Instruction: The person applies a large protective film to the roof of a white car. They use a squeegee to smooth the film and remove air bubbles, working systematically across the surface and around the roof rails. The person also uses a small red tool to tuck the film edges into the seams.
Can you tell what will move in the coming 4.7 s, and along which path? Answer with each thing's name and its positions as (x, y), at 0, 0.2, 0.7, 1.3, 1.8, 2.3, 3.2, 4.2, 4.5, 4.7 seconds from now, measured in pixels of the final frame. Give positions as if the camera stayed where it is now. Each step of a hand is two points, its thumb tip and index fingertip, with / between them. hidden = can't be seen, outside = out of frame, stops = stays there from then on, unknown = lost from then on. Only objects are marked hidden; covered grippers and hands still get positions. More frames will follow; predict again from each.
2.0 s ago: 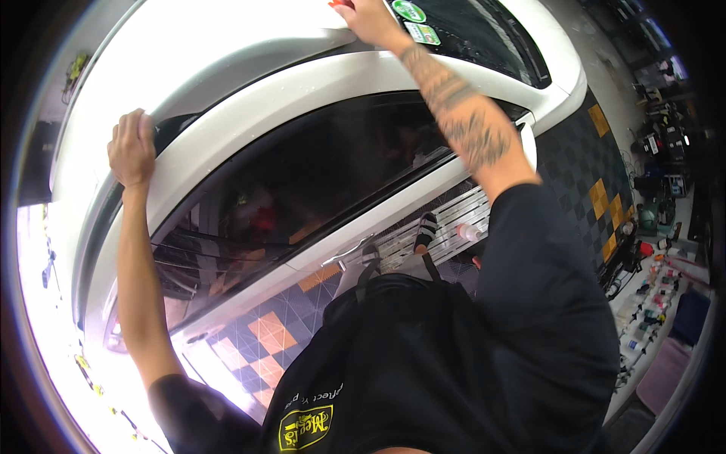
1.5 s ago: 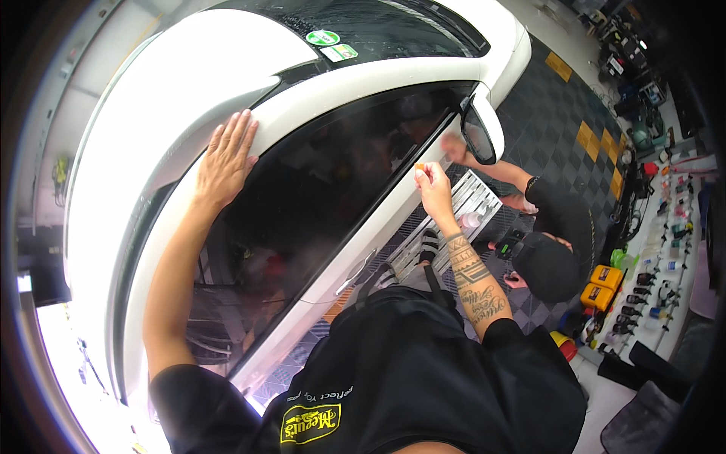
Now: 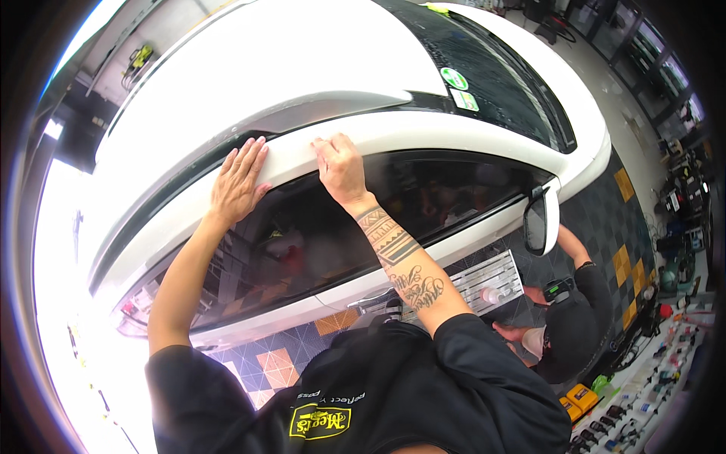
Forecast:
small orange-red plastic scraper: (314, 144) (389, 124) (392, 107) (389, 85) (421, 91) (435, 76) (437, 84) (276, 68) (398, 35) (404, 51)
left hand: (269, 185)/(264, 145) (240, 198)/(229, 162) (194, 195)/(178, 179) (188, 174)/(180, 162) (186, 175)/(179, 166) (193, 172)/(184, 163) (214, 163)/(200, 159) (198, 171)/(185, 167) (199, 173)/(185, 166) (192, 179)/(180, 172)
right hand: (325, 147)/(324, 145) (388, 125)/(389, 128) (393, 109)/(395, 111) (392, 85)/(392, 83) (425, 92)/(426, 90) (437, 78)/(437, 80) (438, 84)/(439, 84) (282, 67)/(279, 53) (395, 35)/(401, 32) (405, 51)/(408, 45)

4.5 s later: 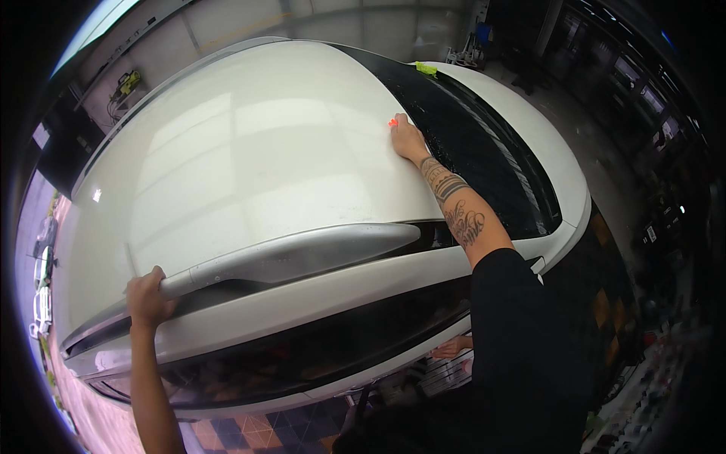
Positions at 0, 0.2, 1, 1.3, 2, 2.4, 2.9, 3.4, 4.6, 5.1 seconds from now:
small orange-red plastic scraper: (394, 124) (401, 147) (414, 162) (393, 132) (405, 170) (398, 118) (402, 111) (400, 121) (413, 181) (405, 173)
left hand: (176, 291)/(159, 284) (168, 296)/(155, 287) (157, 310)/(147, 294) (148, 312)/(144, 296) (150, 321)/(143, 306) (149, 305)/(145, 293) (150, 305)/(147, 290) (150, 311)/(145, 297) (158, 296)/(149, 287) (163, 289)/(151, 281)
right hand: (392, 124)/(397, 119) (403, 148)/(405, 139) (423, 164)/(417, 163) (404, 133)/(399, 133) (416, 168)/(410, 167) (403, 116)/(402, 117) (405, 110)/(404, 111) (406, 119)/(404, 119) (420, 178)/(418, 177) (409, 180)/(414, 180)

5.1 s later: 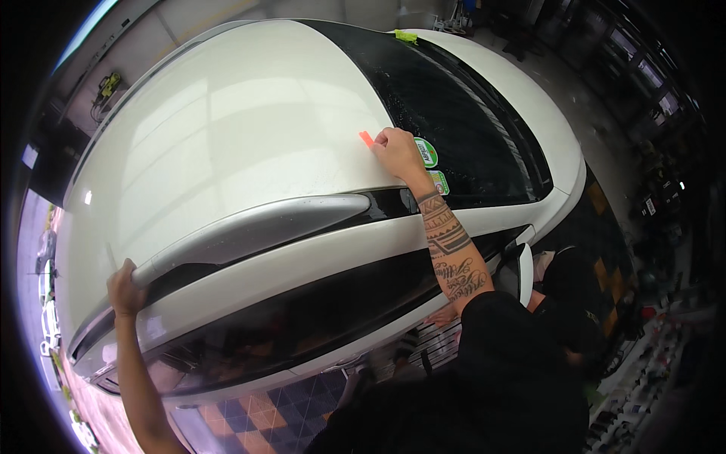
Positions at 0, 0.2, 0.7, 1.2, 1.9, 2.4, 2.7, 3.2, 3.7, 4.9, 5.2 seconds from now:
small orange-red plastic scraper: (368, 140) (370, 138) (376, 137) (383, 162) (390, 152) (384, 164) (398, 156) (411, 181) (421, 182) (344, 225) (342, 221)
white rectangular pad: (110, 254) (110, 254) (110, 254) (110, 254) (110, 254) (110, 254) (110, 254) (110, 254) (110, 254) (233, 84) (261, 62)
left hand: (143, 279)/(132, 273) (146, 276)/(133, 274) (148, 275)/(135, 269) (147, 278)/(136, 272) (147, 272)/(135, 265) (145, 274)/(133, 270) (146, 276)/(134, 272) (155, 193)/(133, 190) (339, 164)/(344, 132) (96, 194)/(89, 192) (269, 53)/(268, 47)
right hand: (372, 147)/(378, 146) (371, 142)/(378, 134) (376, 139)/(380, 138) (383, 160)/(383, 157) (384, 153)/(389, 149) (382, 161)/(383, 158) (398, 162)/(403, 155) (409, 187)/(411, 183) (419, 184)/(417, 180) (339, 223)/(347, 221) (339, 220)/(348, 218)

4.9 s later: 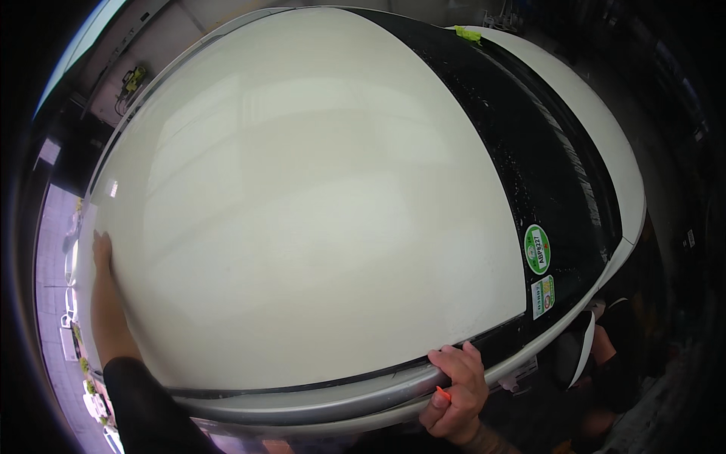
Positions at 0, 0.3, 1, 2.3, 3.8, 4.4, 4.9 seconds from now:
small orange-red plastic scraper: (442, 394) (439, 389) (451, 379) (444, 362) (456, 338) (455, 336) (450, 320)
white rectangular pad: (256, 97) (298, 62) hidden (293, 163) (469, 338) stops
left hand: (105, 227)/(98, 222) (308, 49)/(306, 40) (94, 260)/(87, 257) (304, 119)/(296, 96) (235, 274)/(231, 232) (173, 317)/(151, 283) (297, 324)/(249, 266)
right hand: (436, 391)/(445, 386) (436, 387)/(448, 383) (446, 378)/(456, 372) (443, 368)/(446, 361) (452, 345)/(458, 339) (448, 344)/(451, 329) (438, 328)/(443, 319)

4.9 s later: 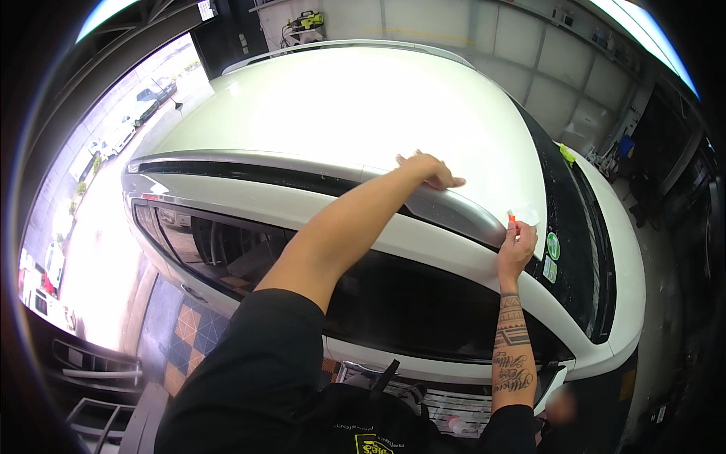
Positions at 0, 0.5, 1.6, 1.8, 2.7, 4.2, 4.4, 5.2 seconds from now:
small orange-red plastic scraper: (513, 221) (441, 181) (227, 142) (226, 138) (272, 137) (447, 177) (452, 178) (480, 191)
left hand: (456, 182)/(435, 158) (434, 184)/(434, 182) (224, 142)/(228, 147) (225, 137)/(226, 146) (272, 135)/(267, 145) (388, 174)/(411, 150) (451, 195)/(474, 186) (242, 129)/(240, 118)
right hand: (508, 220)/(509, 223) (489, 198)/(494, 182) (291, 160)/(284, 145) (460, 186)/(464, 160) (531, 220)/(542, 207) (450, 186)/(450, 191) (454, 184)/(456, 188) (482, 198)/(483, 203)

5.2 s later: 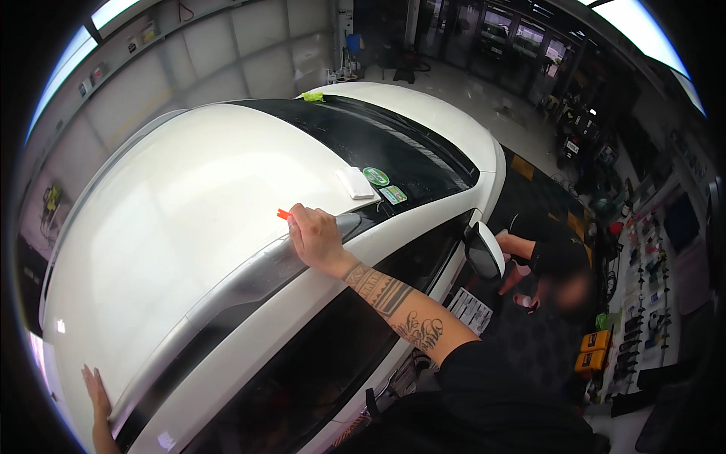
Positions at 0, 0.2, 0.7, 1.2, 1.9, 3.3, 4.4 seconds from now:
small orange-red plastic scraper: (284, 215) (287, 219) (281, 217) (289, 234) (269, 258) (307, 235) (290, 236)
left hand: (95, 369)/(85, 360) (84, 376)/(78, 383) (243, 199)/(217, 179) (86, 365)/(77, 370) (86, 268)/(77, 275) (96, 232)/(82, 247) (206, 152)/(187, 147)
right hand: (291, 218)/(296, 221) (294, 223)/(299, 225) (290, 220)/(295, 223) (289, 243)/(289, 236) (273, 259)/(273, 250) (306, 237)/(306, 229) (297, 243)/(299, 233)

